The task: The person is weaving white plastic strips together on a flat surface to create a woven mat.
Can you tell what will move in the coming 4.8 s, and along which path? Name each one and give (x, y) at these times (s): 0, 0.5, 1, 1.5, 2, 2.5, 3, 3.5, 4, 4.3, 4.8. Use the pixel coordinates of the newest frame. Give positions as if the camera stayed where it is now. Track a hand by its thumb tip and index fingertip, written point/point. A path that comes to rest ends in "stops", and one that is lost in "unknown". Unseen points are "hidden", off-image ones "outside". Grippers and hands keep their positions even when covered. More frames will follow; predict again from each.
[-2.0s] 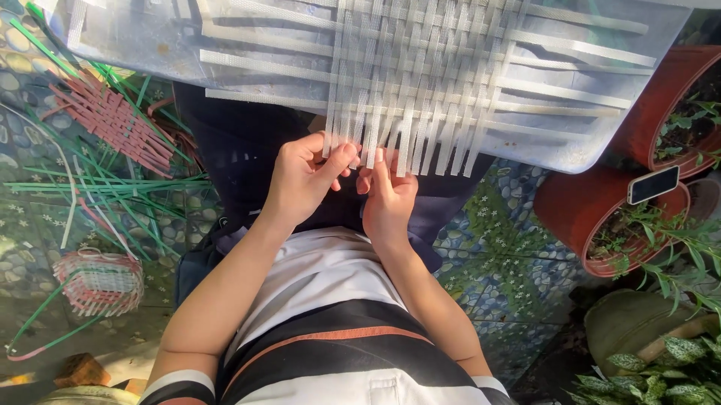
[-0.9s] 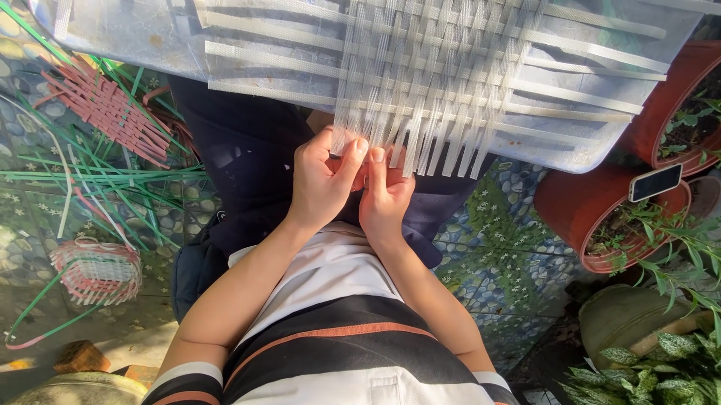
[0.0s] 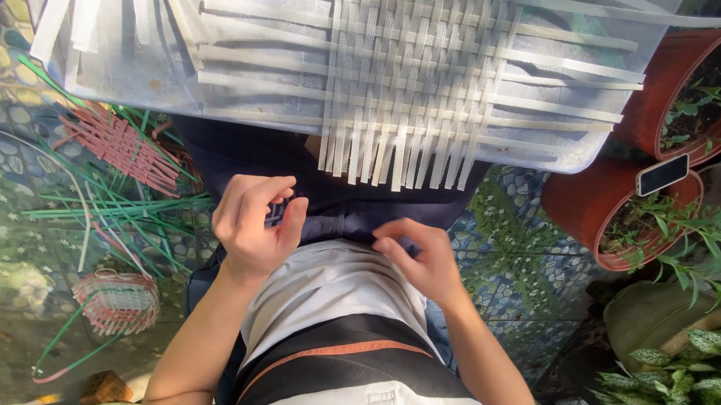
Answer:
left hand: (310, 188)/(298, 174) (316, 120)/(337, 74) (313, 101)/(340, 74) (319, 99)/(340, 71) (323, 121)/(341, 73) (311, 103)/(342, 76) (337, 124)/(343, 80) (320, 101)/(334, 82) (329, 100)/(332, 94) (323, 102)/(335, 86) (338, 109)/(349, 75)
right hand: (388, 230)/(382, 228) (476, 134)/(473, 92) (487, 128)/(474, 93) (487, 131)/(483, 98) (484, 136)/(491, 100) (490, 134)/(492, 95) (474, 141)/(489, 101) (415, 123)/(425, 81) (416, 122)/(422, 80) (437, 123)/(424, 87) (451, 120)/(433, 83)

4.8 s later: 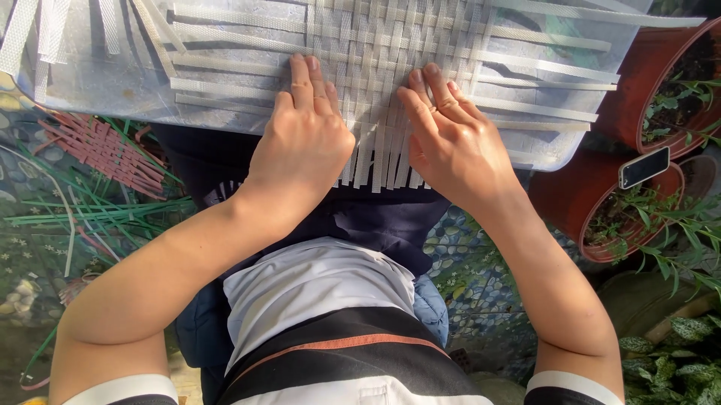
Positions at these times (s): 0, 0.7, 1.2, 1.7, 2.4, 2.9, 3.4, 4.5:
white woven plastic strip mat: (397, 63) (396, 63) (388, 57) (388, 56) (390, 52) (394, 46) (393, 49) (400, 37)
left hand: (313, 116)/(323, 82) (318, 117)/(325, 85) (292, 90)/(303, 72) (326, 116)/(302, 66) (378, 115)/(321, 62) (385, 111)/(330, 67) (387, 111)/(330, 66) (325, 22)/outside
right hand: (425, 125)/(405, 89) (428, 119)/(406, 89) (519, 88)/(509, 77) (484, 94)/(486, 71) (393, 103)/(402, 52) (388, 102)/(406, 43) (387, 102)/(406, 44) (466, 46)/outside

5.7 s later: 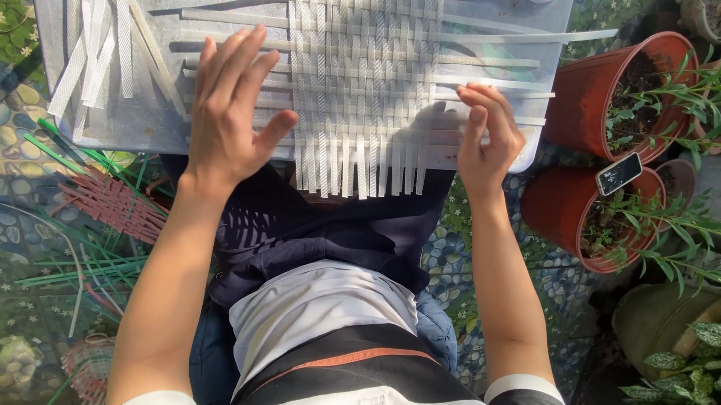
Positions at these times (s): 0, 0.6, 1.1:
white woven plastic strip mat: (364, 62) (363, 78) (360, 74)
left hand: (298, 125)/(284, 63) (347, 188)/(357, 161) (335, 190)/(348, 160)
right hand: (477, 111)/(458, 99) (401, 204)/(385, 206) (340, 217)/(335, 210)

